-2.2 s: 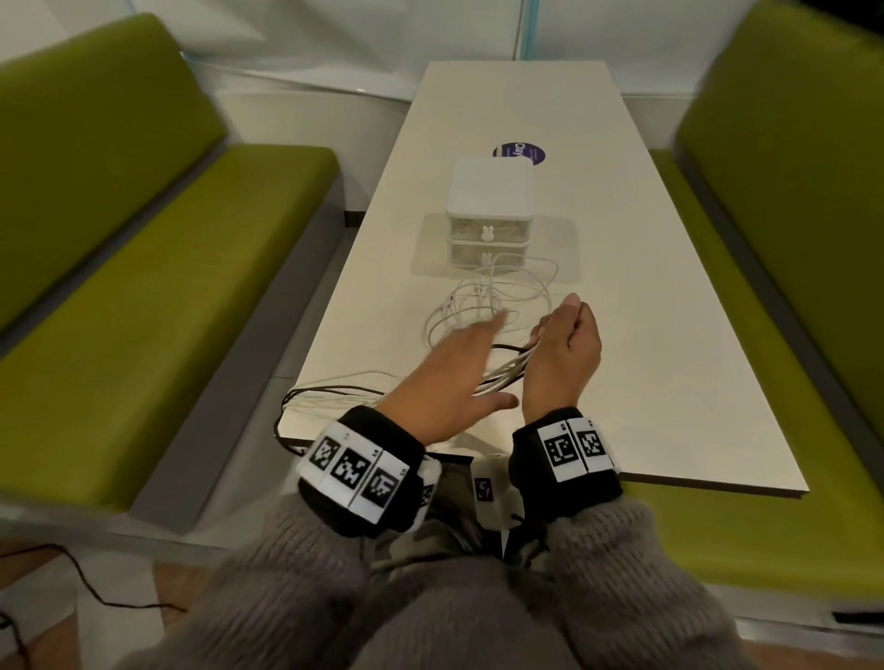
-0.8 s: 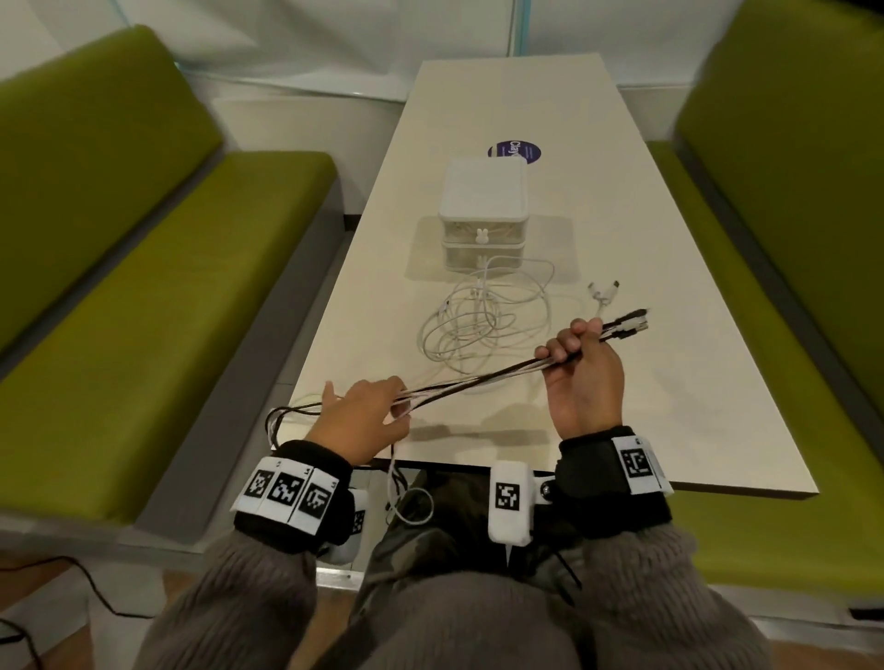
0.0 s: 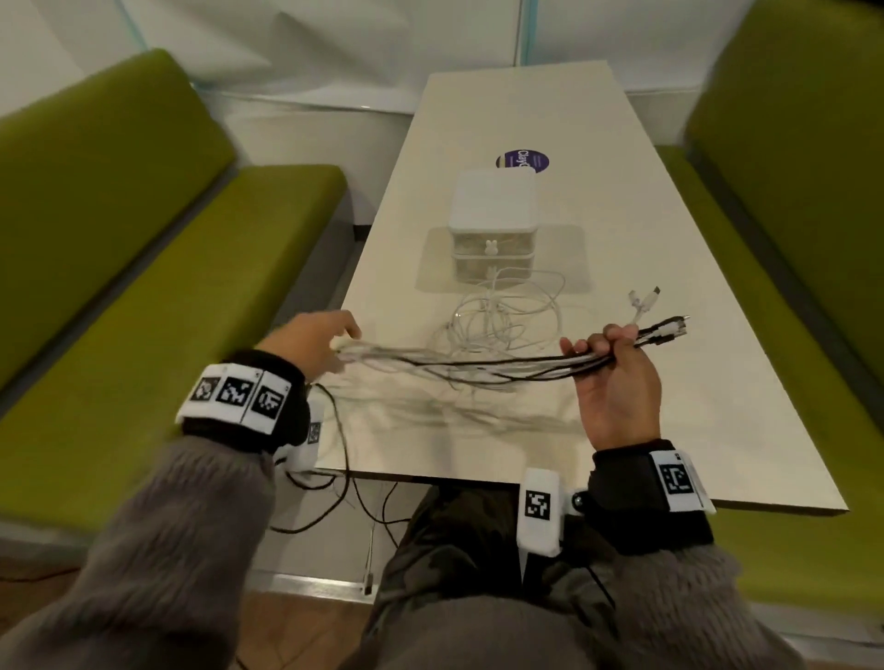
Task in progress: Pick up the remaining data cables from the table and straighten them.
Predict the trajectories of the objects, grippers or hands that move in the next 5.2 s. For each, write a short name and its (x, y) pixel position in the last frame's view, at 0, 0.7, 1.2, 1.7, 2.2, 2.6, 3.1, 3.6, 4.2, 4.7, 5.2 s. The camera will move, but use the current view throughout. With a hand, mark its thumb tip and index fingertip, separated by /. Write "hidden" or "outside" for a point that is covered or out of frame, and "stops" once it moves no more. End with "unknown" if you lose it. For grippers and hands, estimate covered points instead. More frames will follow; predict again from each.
bundle of black and white cables: (463, 369) (462, 400) (433, 400) (485, 416) (479, 409) (490, 404) (486, 397) (512, 392) (503, 385) stops
white data cable: (504, 307) (504, 307) (504, 307) (504, 307) (512, 300) (528, 295) (526, 266) (559, 281) (517, 308) (552, 322) (534, 317)
left hand: (341, 362)/(355, 338) (348, 409)/(328, 378) (266, 381)/(265, 358) (494, 351)/(508, 355) (452, 300)/(464, 295) (467, 358)/(474, 345) (471, 224)/(470, 224) (576, 327)/(572, 325) (449, 304)/(439, 315) (532, 320)/(532, 335) (472, 301)/(468, 305)
right hand: (622, 326)/(609, 334) (630, 346)/(611, 354) (625, 339)/(601, 352) (638, 349)/(611, 384) (631, 351)/(615, 384) (634, 352)/(618, 381) (613, 359)/(604, 354) (582, 316)/(572, 328) (655, 339)/(637, 335) (556, 307)/(556, 323) (611, 332)/(594, 342)

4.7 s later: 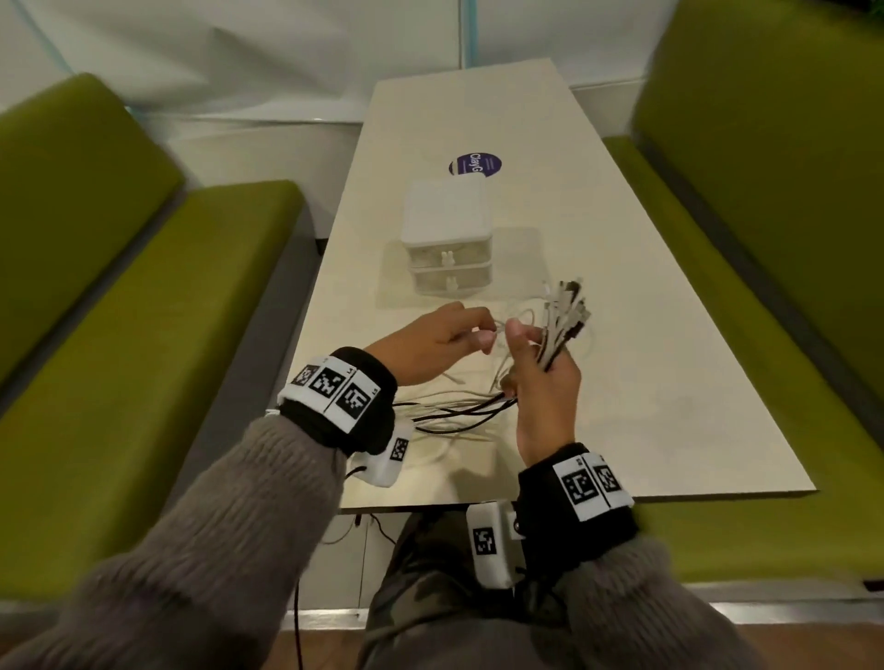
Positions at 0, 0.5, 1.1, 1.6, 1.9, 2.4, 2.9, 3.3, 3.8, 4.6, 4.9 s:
bundle of black and white cables: (467, 410) (468, 405) (465, 407) (463, 408) (458, 406) (457, 411) (452, 409) (484, 407) (460, 407) (426, 413) (450, 417)
white data cable: (500, 348) (487, 338) (498, 338) (495, 331) (493, 336) (476, 312) (463, 287) (587, 345) (495, 321) (288, 374) (427, 394)
left hand: (490, 335)/(492, 350) (432, 318)/(429, 321) (481, 302)/(467, 320) (470, 313)/(489, 321) (446, 342)/(443, 367) (402, 292)/(392, 304) (360, 253)/(359, 274) (518, 331)/(534, 334) (419, 292)/(419, 311) (100, 396)/(98, 398) (418, 348)/(381, 296)
right hand: (512, 320)/(514, 336) (572, 339)/(555, 351) (510, 315)/(513, 337) (522, 325)/(515, 349) (553, 329)/(543, 346) (574, 336)/(556, 356) (567, 330)/(554, 349) (520, 331)/(516, 331) (570, 327)/(553, 328) (557, 329)/(535, 339) (538, 325)/(516, 337)

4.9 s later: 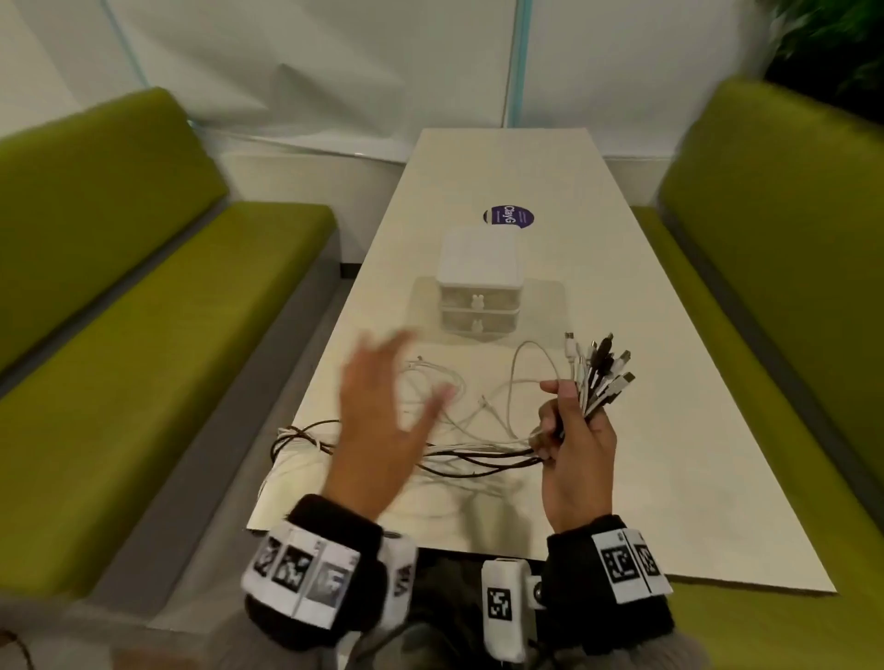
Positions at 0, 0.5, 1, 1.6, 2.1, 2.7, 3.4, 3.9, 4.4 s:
bundle of black and white cables: (470, 460) (444, 462) (472, 462) (459, 455) (489, 463) (490, 465) (524, 455) (507, 459) (458, 441)
white data cable: (463, 435) (381, 411) hidden hidden hidden hidden hidden hidden hidden
white data cable: (449, 387) (449, 387) (449, 387) (449, 387) (534, 397) (508, 366) (446, 389) (433, 388) (387, 388)
left hand: (452, 387)/(421, 332) (254, 363)/(247, 375) (462, 475)/(457, 392) (401, 405)/(422, 381) (497, 418)/(494, 424) (499, 380)/(518, 358) (585, 375)/(564, 385) (546, 422)/(555, 402) (262, 372)/(250, 388)
right hand: (568, 380)/(544, 389) (594, 397)/(578, 410) (580, 412)/(580, 427) (591, 417)/(591, 425) (594, 421)/(593, 430) (581, 416)/(580, 423) (579, 382)/(553, 379) (582, 387)/(562, 393) (630, 376)/(618, 391)

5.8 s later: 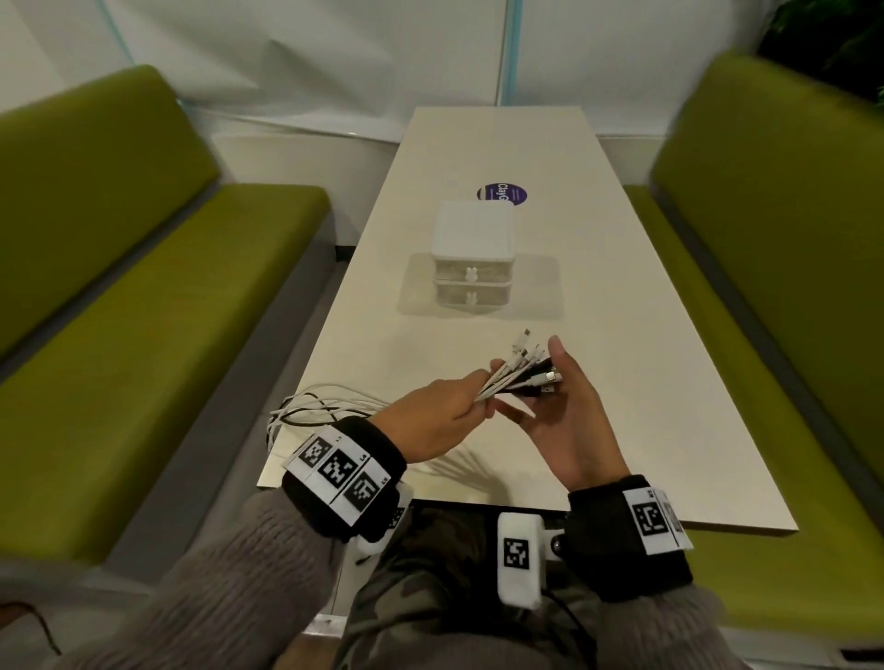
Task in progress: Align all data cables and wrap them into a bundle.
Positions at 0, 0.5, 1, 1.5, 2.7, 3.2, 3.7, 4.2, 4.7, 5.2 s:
bundle of black and white cables: (495, 383) (482, 406) (483, 398) (478, 413) (466, 395) (467, 410) (468, 408) (310, 324) (179, 358) (84, 324)
left hand: (487, 399)/(490, 404) (475, 416)/(462, 423) (475, 405)/(473, 380) (474, 429)/(477, 376) (469, 404)/(460, 396) (480, 410)/(476, 388) (488, 406)/(478, 393) (363, 272)/(343, 294) (200, 253)/(186, 276) (79, 280)/(134, 292)
right hand: (544, 345)/(516, 359) (505, 350)/(511, 367) (494, 355)/(476, 361) (489, 374)/(458, 370) (519, 303)/(450, 311) (531, 294)/(456, 303) (491, 298)/(433, 307) (391, 285)/(379, 284) (167, 319)/(152, 346) (54, 257)/(33, 286)

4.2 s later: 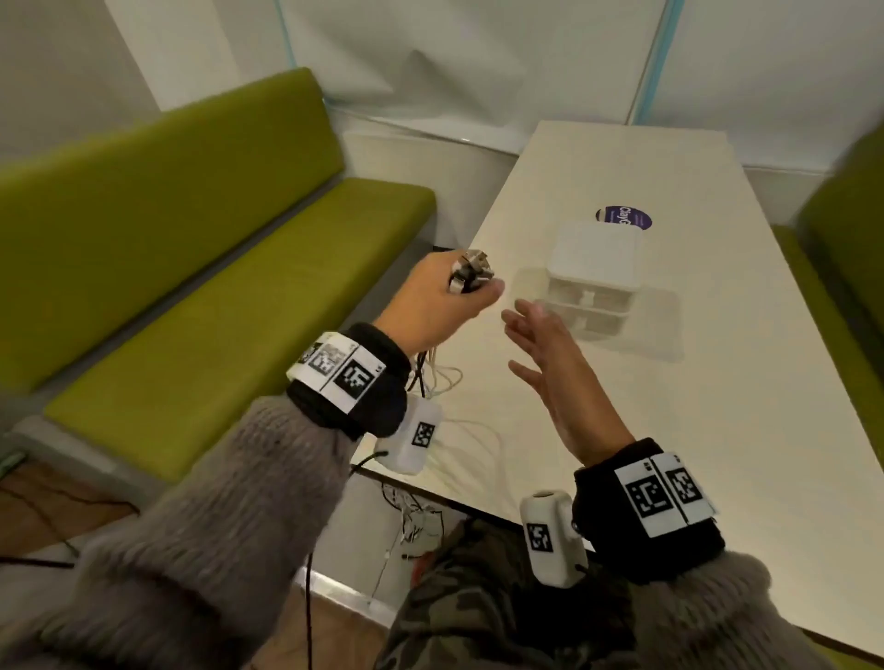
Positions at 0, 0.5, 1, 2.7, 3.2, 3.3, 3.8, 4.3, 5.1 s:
bundle of black and white cables: (439, 325) (321, 334) (252, 290) hidden hidden hidden (212, 250) (264, 340) (162, 260)
left hand: (499, 283)/(476, 301) (357, 243)/(343, 262) (262, 253)/(289, 268) unknown
right hand: (528, 301)/(508, 296) (317, 297)/(300, 319) (241, 229)/(223, 252) unknown

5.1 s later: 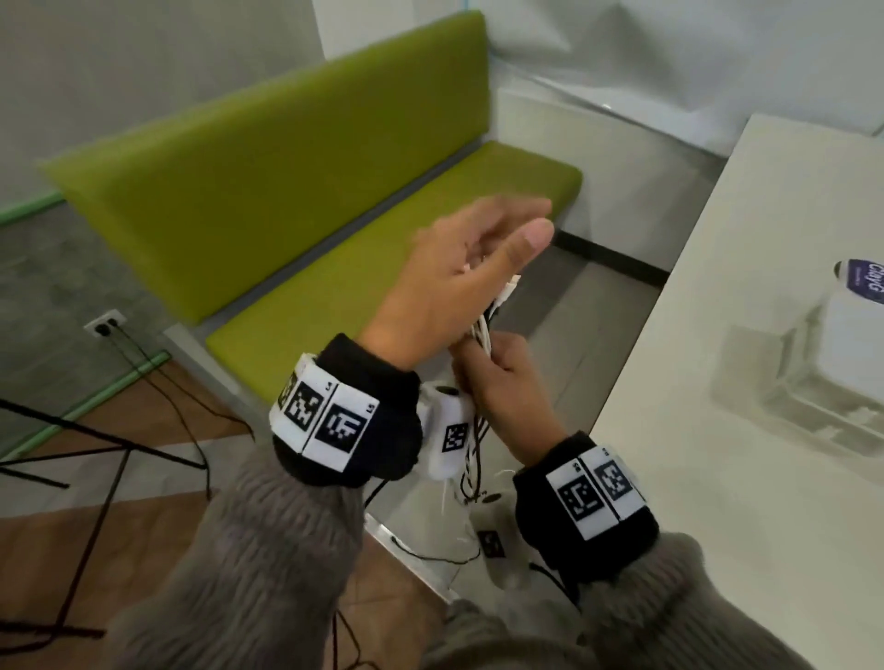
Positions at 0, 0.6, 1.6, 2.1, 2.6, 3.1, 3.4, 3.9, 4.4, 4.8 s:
bundle of black and white cables: (479, 345) (491, 416) (490, 372) (544, 341) (753, 349) outside outside outside outside outside
left hand: (551, 231)/(549, 205) (537, 271)/(553, 270) (464, 285)/(466, 248) (533, 352)/(511, 401) (749, 370)/(649, 403) outside outside outside outside outside
right hand: (438, 331)/(476, 376) (462, 330)/(476, 355) (487, 258)/(516, 307) (586, 258)/(550, 285) outside/(790, 278) outside outside outside outside outside

